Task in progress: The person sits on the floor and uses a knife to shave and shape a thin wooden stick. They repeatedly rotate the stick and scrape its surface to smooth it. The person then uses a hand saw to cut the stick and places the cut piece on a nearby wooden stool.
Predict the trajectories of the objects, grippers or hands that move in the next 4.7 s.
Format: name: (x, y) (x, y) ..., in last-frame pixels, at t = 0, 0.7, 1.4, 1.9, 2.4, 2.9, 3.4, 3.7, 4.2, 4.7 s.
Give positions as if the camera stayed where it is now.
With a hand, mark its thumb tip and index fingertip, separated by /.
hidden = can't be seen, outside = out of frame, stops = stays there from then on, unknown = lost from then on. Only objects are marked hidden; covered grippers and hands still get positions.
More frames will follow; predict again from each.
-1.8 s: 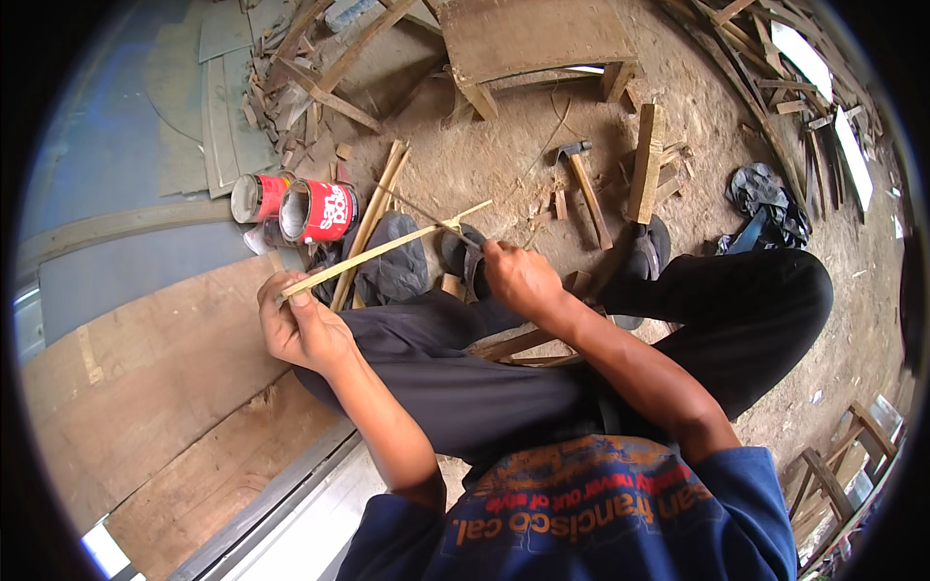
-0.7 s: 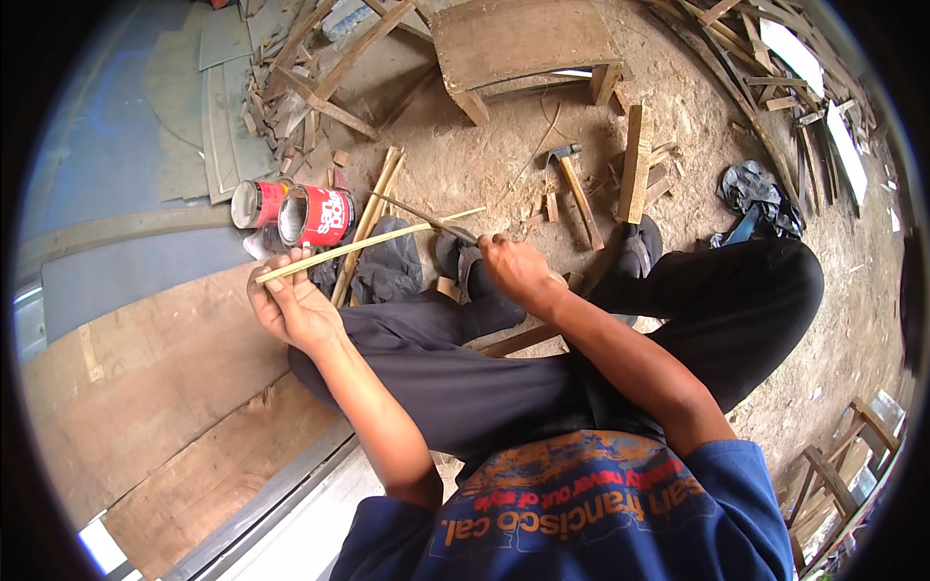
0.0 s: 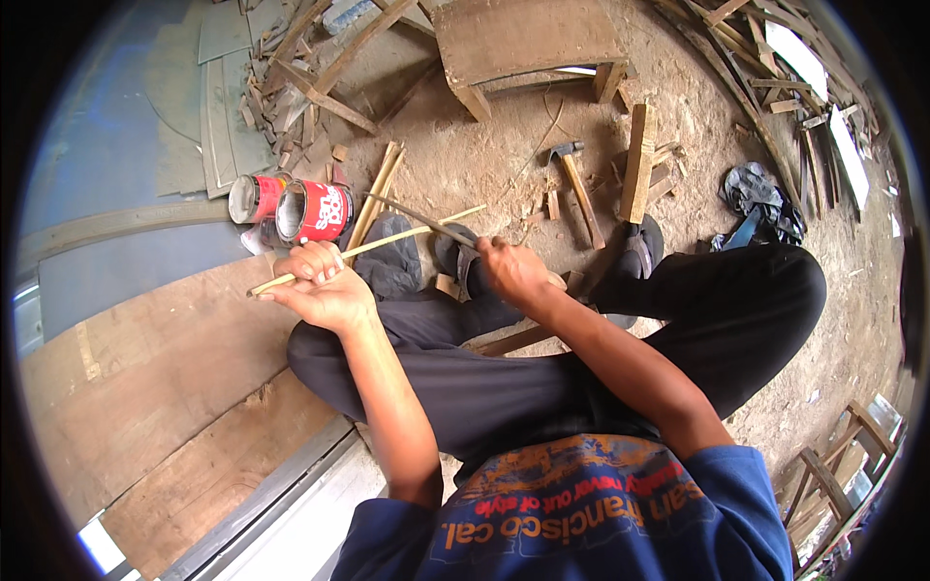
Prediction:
long knife with wooden handle: (456, 235) (463, 231) (468, 235) (498, 236) (507, 236) (523, 240) (497, 237) (447, 248) (509, 237) (459, 247)
left hand: (256, 301)/(307, 274) (256, 306)/(307, 281) (254, 313)/(304, 286) (248, 303)/(303, 277) (253, 298)/(306, 270) (258, 295)/(314, 267) (247, 315)/(303, 304) (248, 318)/(305, 311) (252, 307)/(310, 301) (248, 325)/(303, 290)
right hand: (490, 261)/(480, 242) (489, 257)/(490, 249) (503, 257)/(503, 251) (520, 252)/(520, 250) (530, 253)/(531, 252) (544, 260)/(545, 262) (519, 255)/(522, 254) (485, 267)/(479, 254) (531, 257)/(532, 253) (478, 268)/(482, 264)

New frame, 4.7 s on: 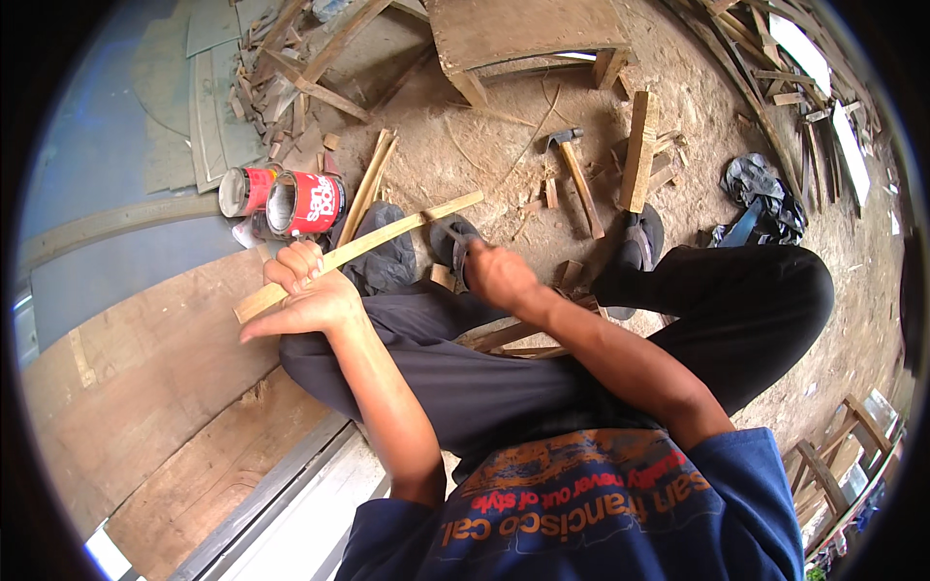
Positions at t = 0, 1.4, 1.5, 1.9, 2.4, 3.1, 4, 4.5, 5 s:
thin bamboo stick: (360, 245) (355, 233) (355, 230) (362, 257) (372, 270) (368, 264) stops
long knife with wooden handle: (455, 237) (468, 214) (456, 214) (431, 237) (360, 289) (379, 275) (401, 276) (395, 276) (418, 260)
left hand: (238, 327)/(294, 289) (285, 265)/(279, 221) (284, 268)/(278, 220) (219, 344)/(258, 308) (244, 333)/(292, 349) (241, 325)/(287, 341) (248, 324)/(292, 341) (244, 324)/(290, 339) (241, 320)/(287, 336)
right hand: (475, 259)/(479, 254) (478, 245)/(484, 229) (467, 252)/(472, 228) (461, 274)/(459, 246) (424, 328)/(405, 283) (435, 318)/(419, 277) (443, 309)/(428, 274) (453, 299)/(440, 266) (457, 291)/(443, 254)

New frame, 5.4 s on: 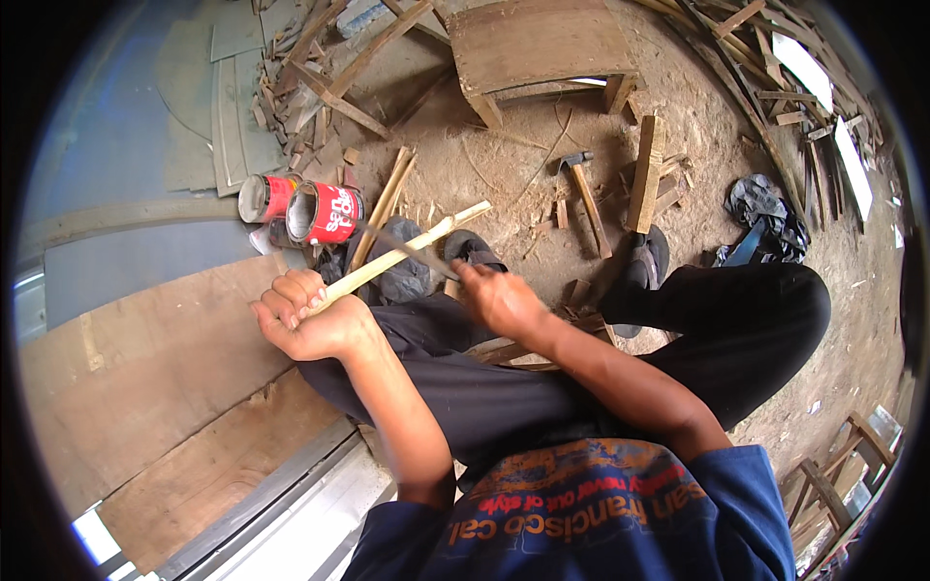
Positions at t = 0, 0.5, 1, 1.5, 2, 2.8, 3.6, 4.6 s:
long knife with wooden handle: (439, 266) (434, 275) (425, 266) (465, 250) (469, 236) (472, 244) (514, 236) (414, 276)
left hand: (252, 306)/(291, 323) (243, 307)/(282, 322) (247, 301)/(289, 317) (248, 295)/(286, 313) (244, 294)/(283, 313) (246, 298)/(285, 316) (241, 291)/(282, 307) (239, 358)/(285, 315)
right hand: (478, 286)/(469, 259) (471, 297)/(460, 272) (464, 294)/(457, 272) (481, 275)/(481, 265) (483, 262)/(485, 264) (495, 273)/(496, 261) (528, 258)/(533, 260) (455, 312)/(446, 278)

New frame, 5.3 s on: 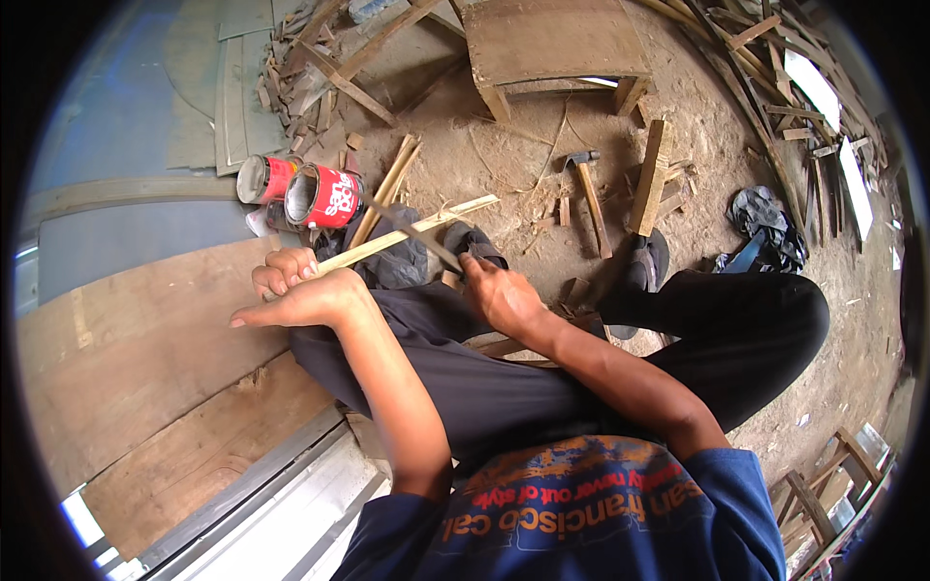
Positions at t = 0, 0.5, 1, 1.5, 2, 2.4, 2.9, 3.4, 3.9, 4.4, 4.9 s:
thin bamboo stick: (387, 241) (386, 244) (398, 233) (398, 231) (395, 233) (395, 234) (394, 230) (381, 232) (410, 205) (535, 108) (355, 144)
long knife with wooden handle: (442, 253) (468, 238) (457, 254) (475, 233) (465, 248) (477, 235) (445, 250) (519, 217) (511, 153) (611, 71) (560, 108)
left hand: (228, 326)/(282, 291) (230, 323)/(284, 293) (227, 308)/(280, 286) (229, 294)/(283, 283) (237, 285)/(290, 286) (238, 285)/(284, 286) (240, 275)/(285, 278) (225, 313)/(256, 319) (254, 360)/(274, 369) (343, 215)/(331, 192) (403, 145)/(398, 135)
right hand: (483, 274)/(476, 254) (495, 271)/(492, 260) (492, 272)/(489, 258) (497, 259)/(496, 255) (495, 269)/(493, 255) (501, 259)/(499, 251) (478, 272)/(472, 253) (509, 227)/(521, 242) (469, 174)/(474, 160) (544, 120)/(553, 104) (525, 164)/(533, 138)

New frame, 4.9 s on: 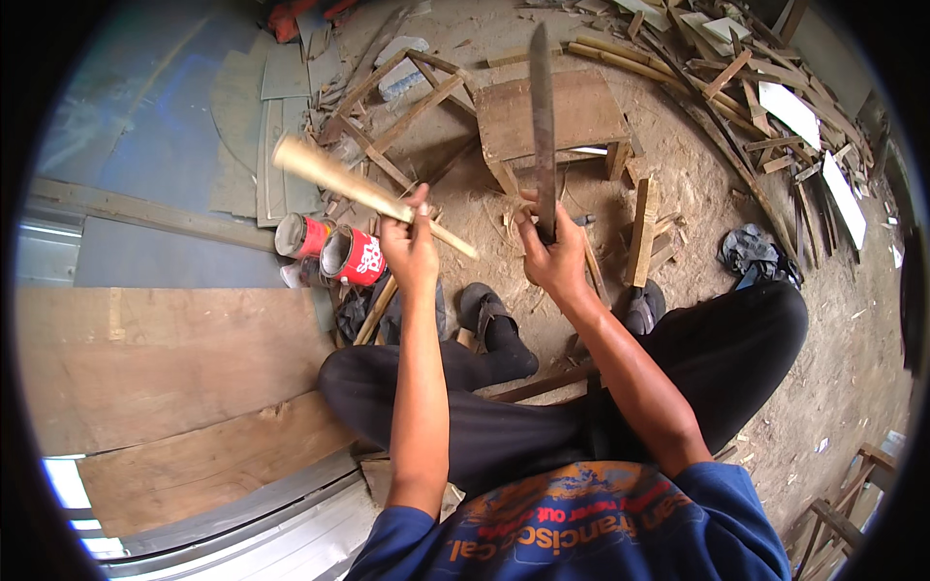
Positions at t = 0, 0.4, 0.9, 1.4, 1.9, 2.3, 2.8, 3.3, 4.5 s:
thin bamboo stick: (389, 205) (402, 263) (402, 273) (404, 271) (404, 263) (400, 266) (403, 260) (401, 266) (373, 264)
long knife with wooden handle: (545, 174) (503, 266) (482, 272) (502, 272) (526, 278) (500, 280) (519, 281) (517, 278) (544, 265)
left hand: (426, 207)/(423, 200) (421, 247)/(416, 248) (416, 259)/(409, 254) (418, 255)/(412, 253) (420, 250)/(417, 247) (416, 249)/(413, 247) (418, 244)/(416, 243) (414, 253)/(410, 250) (365, 254)/(366, 256)
right hand: (520, 221)/(526, 201) (512, 285)/(511, 277) (508, 304)/(495, 276) (519, 301)/(507, 275) (536, 304)/(529, 283) (525, 306)/(516, 284) (539, 306)/(530, 286) (537, 297)/(528, 285) (552, 285)/(551, 275)

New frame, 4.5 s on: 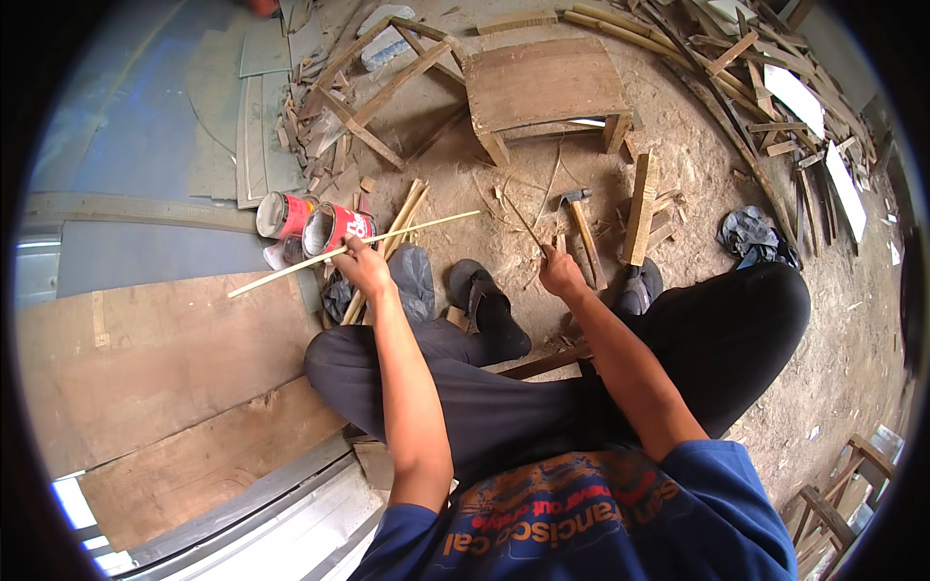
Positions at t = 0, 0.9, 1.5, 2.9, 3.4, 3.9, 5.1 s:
thin bamboo stick: (357, 244) (374, 246) (374, 248) (395, 194) (471, 177) (521, 169) (545, 132)
long knife with wooden handle: (538, 240) (497, 258) (487, 261) (499, 180) (554, 129) (562, 126) (547, 144)
left hand: (348, 235)/(349, 235) (380, 228)/(383, 238) (380, 232)/(379, 232) (384, 201)/(413, 167) (475, 200)/(472, 181) (512, 224)/(504, 196) (562, 158)/(546, 118)
right hand: (546, 261)/(545, 250) (521, 277)/(517, 268) (502, 278)/(499, 269) (496, 219)/(507, 215) (523, 173)/(531, 170) (524, 168)/(533, 155) (615, 167)/(613, 141)

